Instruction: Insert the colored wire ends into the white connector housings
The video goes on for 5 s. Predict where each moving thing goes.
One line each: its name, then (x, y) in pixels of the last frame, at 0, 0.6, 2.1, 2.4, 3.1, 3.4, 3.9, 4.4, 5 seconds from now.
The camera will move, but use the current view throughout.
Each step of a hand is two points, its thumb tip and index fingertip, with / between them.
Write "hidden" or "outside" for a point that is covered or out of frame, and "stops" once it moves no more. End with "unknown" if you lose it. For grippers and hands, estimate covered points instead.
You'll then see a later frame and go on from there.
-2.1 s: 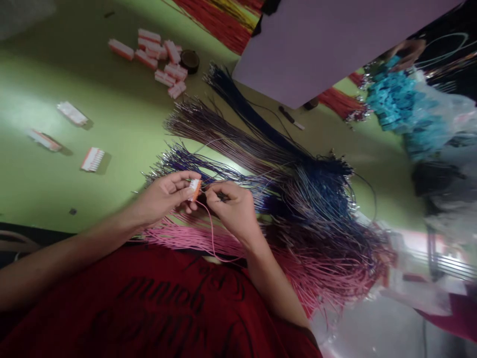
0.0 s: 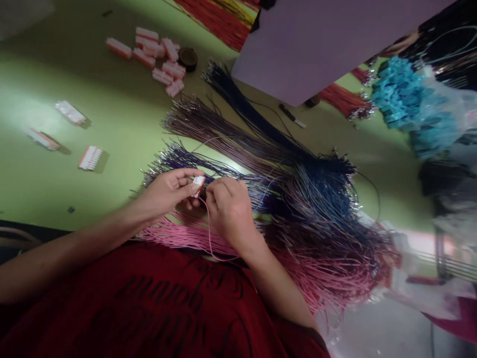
white and orange connector housing: hidden hidden hidden hidden (166, 179) (184, 203) (185, 206) (184, 200) (187, 202)
white and orange connector housing: hidden hidden hidden hidden (157, 169) (170, 196) (165, 171) stops
white and orange connector housing: hidden hidden hidden hidden (149, 197) (170, 217) hidden hidden hidden
pink wire: hidden hidden hidden (225, 245) (200, 317) (200, 273) (200, 210) (200, 212) (197, 219)

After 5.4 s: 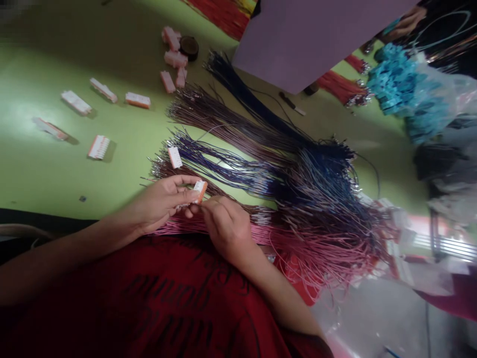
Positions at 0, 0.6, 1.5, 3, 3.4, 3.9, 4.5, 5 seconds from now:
white and orange connector housing: (199, 191) (197, 207) hidden (202, 195) (200, 191) (200, 195) stops
pink wire: (203, 206) (223, 233) hidden (214, 215) (208, 214) (208, 215) (208, 216) (230, 219)
brown wire: hidden (225, 195) hidden (215, 192) (210, 190) (210, 190) (210, 192) (222, 201)
left hand: (206, 196)/(201, 185) (201, 219)/(200, 200) unknown
right hand: (205, 207)/(197, 211) (233, 192)/(227, 199) (198, 216)/(202, 222) (222, 191)/(216, 202) (215, 193)/(211, 202) (208, 189)/(211, 197) (215, 190)/(212, 199) (246, 184)/(240, 190)

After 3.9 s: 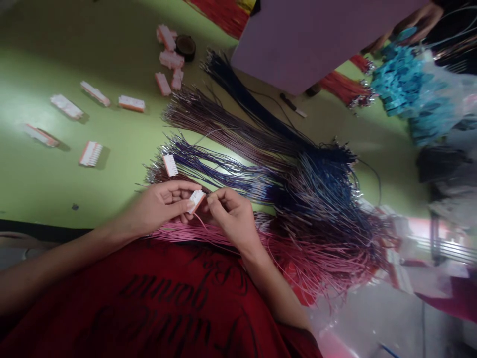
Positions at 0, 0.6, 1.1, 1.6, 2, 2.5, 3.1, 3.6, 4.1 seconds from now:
pink wire: (203, 224) (203, 225) (226, 228) (218, 221) (212, 215) (210, 211) (210, 216) hidden hidden
brown wire: (206, 197) (206, 200) (218, 208) hidden hidden hidden hidden hidden hidden
dark purple wire: hidden hidden (241, 191) (228, 191) (215, 191) (213, 193) (212, 195) (208, 197) (207, 197)
right hand: (204, 196)/(207, 204) (210, 198)/(208, 206) (244, 190)/(237, 195) (205, 194)/(201, 200) (223, 194)/(216, 197) (223, 194)/(220, 206) (223, 197)/(220, 207) (212, 199)/(211, 206) (208, 195)/(208, 204)

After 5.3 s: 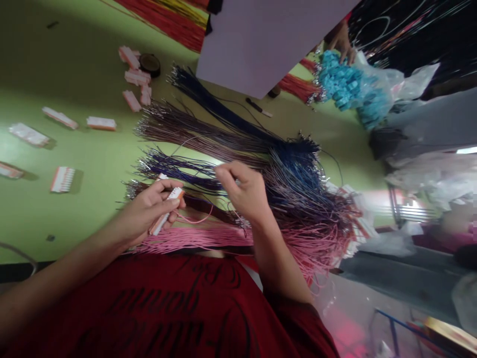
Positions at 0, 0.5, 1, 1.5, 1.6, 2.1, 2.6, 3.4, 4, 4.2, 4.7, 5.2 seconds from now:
white and orange connector housing: (175, 197) (174, 187) (166, 181) (169, 184) (169, 184) (172, 184) (171, 184) (173, 189) (175, 191) (175, 191) (177, 194) (174, 190)
white and orange connector housing: (159, 223) (155, 216) (154, 212) (155, 215) stops
pink wire: (201, 220) (202, 208) (201, 199) (201, 206) (200, 205) (196, 205) (193, 206) (187, 206) (188, 207) (187, 206) (186, 209) (194, 207)
gray-brown wire: hidden (224, 145) (221, 151) (229, 147) (228, 155) (211, 169) (189, 189) (188, 191) (186, 192) (186, 192) (185, 193) hidden
left hand: (187, 200)/(178, 187) (185, 190)/(176, 179) (177, 184)/(165, 172) (182, 186)/(171, 176) (182, 187)/(171, 176) (185, 188)/(177, 175) (183, 186)/(174, 177) (183, 189)/(177, 178) (185, 193)/(179, 183) stops
right hand: (212, 169)/(207, 176) (229, 147)/(221, 147) (227, 151)/(221, 152) (229, 151)/(223, 150) (238, 155)/(232, 155) (174, 199)/(172, 197) (194, 189)/(191, 193) (199, 190)/(194, 201) (191, 190)/(190, 200) (189, 189)/(189, 200) (184, 191)/(184, 200) (188, 191)/(182, 200)

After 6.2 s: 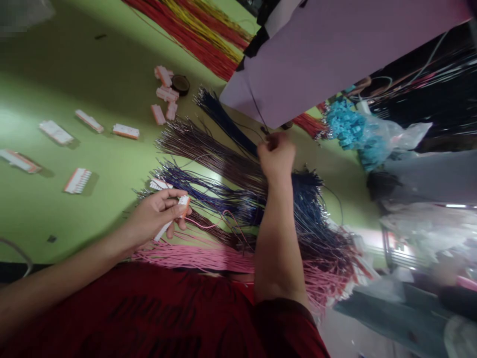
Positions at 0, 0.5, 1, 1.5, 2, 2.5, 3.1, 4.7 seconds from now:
white and orange connector housing: (183, 205) (182, 204) (183, 204) (187, 205) (191, 208) (191, 208) (190, 200) (194, 204)
white and orange connector housing: (162, 231) (163, 229) (164, 230) (166, 231) (168, 235) (169, 234) (171, 226) (172, 230)
pink wire: (210, 228) (211, 221) (206, 227) (203, 227) (205, 229) (201, 227) (201, 217) hidden
dark blue wire: (261, 121) (243, 157) (232, 182) (201, 210) (200, 211) (199, 211) (261, 219) (269, 225)
left hand: (195, 204)/(186, 198) (192, 203)/(186, 197) (191, 204)/(187, 197) (191, 206)/(189, 196) (199, 209)/(194, 197) (200, 211)/(194, 197) (197, 201)/(191, 191) (197, 205)/(197, 195)
right hand: (261, 147)/(256, 143) (246, 159)/(239, 156) (238, 182)/(233, 181) (206, 211)/(198, 216) (205, 213)/(200, 223) (202, 210)/(197, 218) (203, 215)/(203, 216) (201, 208)/(196, 213)

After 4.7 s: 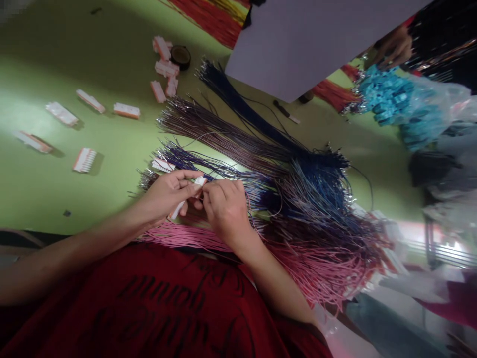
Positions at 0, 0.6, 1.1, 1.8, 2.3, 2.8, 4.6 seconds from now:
white and orange connector housing: (162, 165) (162, 165) (163, 163) (117, 151) (188, 211) (177, 206) (180, 216)
white and orange connector housing: (177, 210) (174, 205) hidden hidden (156, 234) (152, 235) (154, 243)
pink wire: hidden hidden hidden (225, 238) (132, 352) (204, 214) (195, 227)
left hand: (202, 185)/(202, 176) (206, 182)/(201, 172) (163, 166)/(161, 152) (127, 159)/(119, 153) (203, 210)/(190, 208) (192, 215)/(171, 206) (196, 212)/(181, 202)

